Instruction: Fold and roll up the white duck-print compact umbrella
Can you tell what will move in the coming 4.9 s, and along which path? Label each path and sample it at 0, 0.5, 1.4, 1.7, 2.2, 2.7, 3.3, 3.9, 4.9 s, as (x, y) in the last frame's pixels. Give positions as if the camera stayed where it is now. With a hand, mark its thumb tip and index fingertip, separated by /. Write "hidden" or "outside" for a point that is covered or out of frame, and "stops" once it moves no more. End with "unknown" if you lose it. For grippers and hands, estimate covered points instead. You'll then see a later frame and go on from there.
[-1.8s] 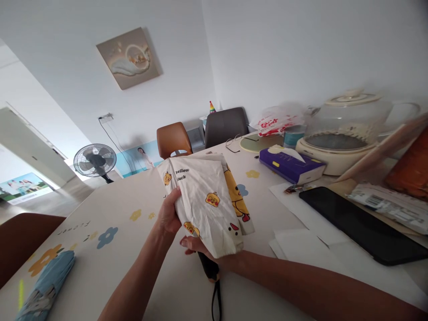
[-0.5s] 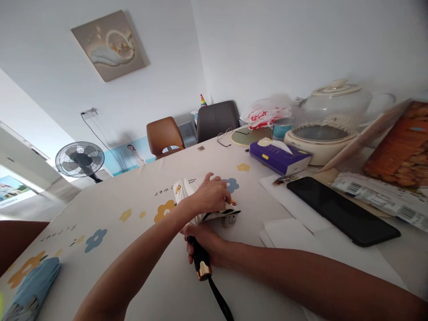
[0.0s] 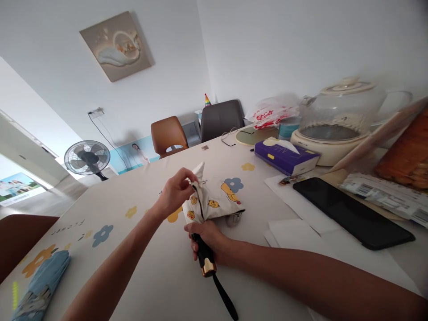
white duck-print compact umbrella: (202, 207) (199, 205) (198, 208) (196, 207) (199, 207) (199, 207) (196, 206) (200, 204) (206, 195)
left hand: (191, 189)/(195, 182) (157, 215)/(157, 214) (147, 219)/(153, 223) (154, 202)/(156, 201) (170, 188)/(171, 193) (171, 186)/(172, 193) (167, 185)/(168, 191) (177, 187)/(179, 192) (181, 183)/(182, 179)
right hand: (186, 228)/(191, 231) (186, 221)/(192, 229) (190, 225)/(196, 232) (189, 224)/(194, 232) (189, 223)/(193, 232) (189, 224)/(193, 233) (189, 224)/(192, 234) (190, 220)/(194, 232) (196, 213)/(199, 220)

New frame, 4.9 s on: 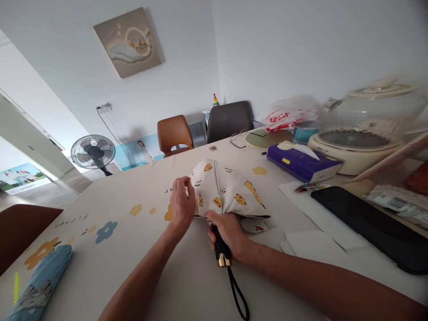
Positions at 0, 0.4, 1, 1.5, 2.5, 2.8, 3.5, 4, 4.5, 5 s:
white duck-print compact umbrella: (218, 198) (217, 199) (205, 200) (205, 199) (209, 204) (210, 204) (216, 207) (217, 207) (209, 203) (208, 203)
left hand: (192, 184)/(192, 179) (212, 188)/(198, 177) (183, 176)/(195, 174) (184, 177)/(197, 174) (204, 189)/(211, 191) (203, 188)/(215, 192) (220, 190)/(227, 185) (230, 189)/(238, 190) (167, 208)/(165, 205) (168, 213)/(166, 211)
right hand: (206, 217)/(210, 225) (200, 228)/(207, 235) (198, 246)/(206, 249) (192, 236)/(190, 230) (197, 212)/(194, 226) (195, 221)/(194, 227) (200, 230)/(201, 233) (199, 229)/(200, 234) (197, 223)/(201, 226) (200, 218)/(205, 225)

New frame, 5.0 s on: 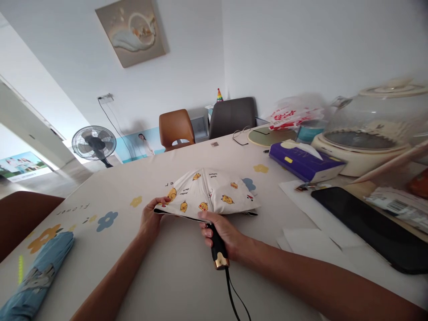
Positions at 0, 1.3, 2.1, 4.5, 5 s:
white duck-print compact umbrella: (209, 198) (212, 198) (213, 195) (195, 195) (191, 198)
left hand: (168, 206)/(166, 204) (190, 171)/(189, 179) (201, 175)/(202, 173) unknown
right hand: (201, 212)/(205, 219) (202, 217)/(205, 222) (200, 230)/(207, 239) (193, 230)/(200, 238) (191, 235)/(199, 242)

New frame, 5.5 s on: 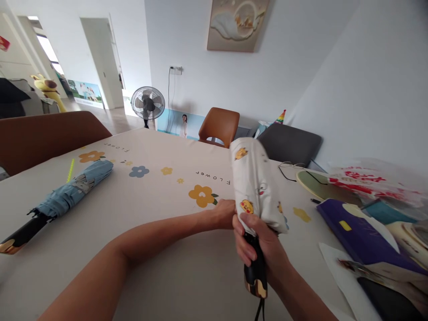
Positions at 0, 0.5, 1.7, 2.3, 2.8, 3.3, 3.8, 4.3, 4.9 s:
white duck-print compact umbrella: (253, 194) (235, 209) (236, 216) (241, 213) (234, 207) stops
left hand: (248, 217)/(244, 217) (213, 179)/(216, 176) (271, 220)/(281, 230) (244, 191)/(256, 197) (192, 194)/(192, 191) (193, 194)/(191, 193) (200, 201)/(199, 198) (196, 199)/(205, 194) (202, 186)/(210, 182)
right hand: (242, 213)/(242, 233) (222, 216)/(224, 228) (220, 221)/(221, 233) (220, 220)/(221, 230) (220, 220)/(222, 229) (226, 217)/(226, 227) stops

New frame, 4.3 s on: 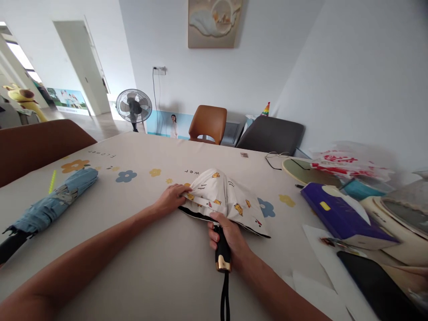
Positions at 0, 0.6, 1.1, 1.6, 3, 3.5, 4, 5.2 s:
white duck-print compact umbrella: (221, 200) (219, 200) (225, 203) (225, 195) (228, 190) (215, 196) (220, 194) (229, 207)
left hand: (184, 197)/(193, 191) (187, 183)/(195, 179) (227, 185)/(214, 170) (213, 161)/(220, 165) unknown
right hand: (211, 212)/(213, 220) (211, 212)/(213, 222) (209, 217)/(212, 227) (210, 220)/(214, 233) (216, 211)/(220, 230) (197, 233)/(204, 249) (206, 216)/(210, 229) (204, 223)/(206, 235)

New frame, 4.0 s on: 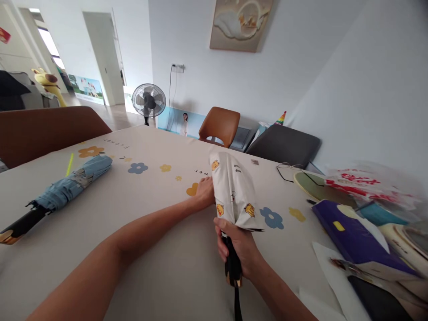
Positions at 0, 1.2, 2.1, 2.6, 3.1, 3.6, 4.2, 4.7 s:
white duck-print compact umbrella: (231, 198) (239, 213) (239, 215) (238, 210) (236, 209) (235, 207) (235, 206) (231, 205)
left hand: (218, 185)/(218, 183) (227, 171)/(229, 178) (273, 216)/(279, 226) (210, 179)/(213, 178) (201, 179)/(200, 178) (197, 180)/(196, 180) (211, 175)/(209, 174) (216, 175)/(210, 175)
right hand: (217, 218)/(220, 232) (213, 225)/(214, 237) (219, 218)/(220, 227) (218, 215)/(221, 227) (241, 207)/(226, 227) (228, 212)/(225, 229) (223, 215)/(224, 228) (223, 215)/(224, 229)

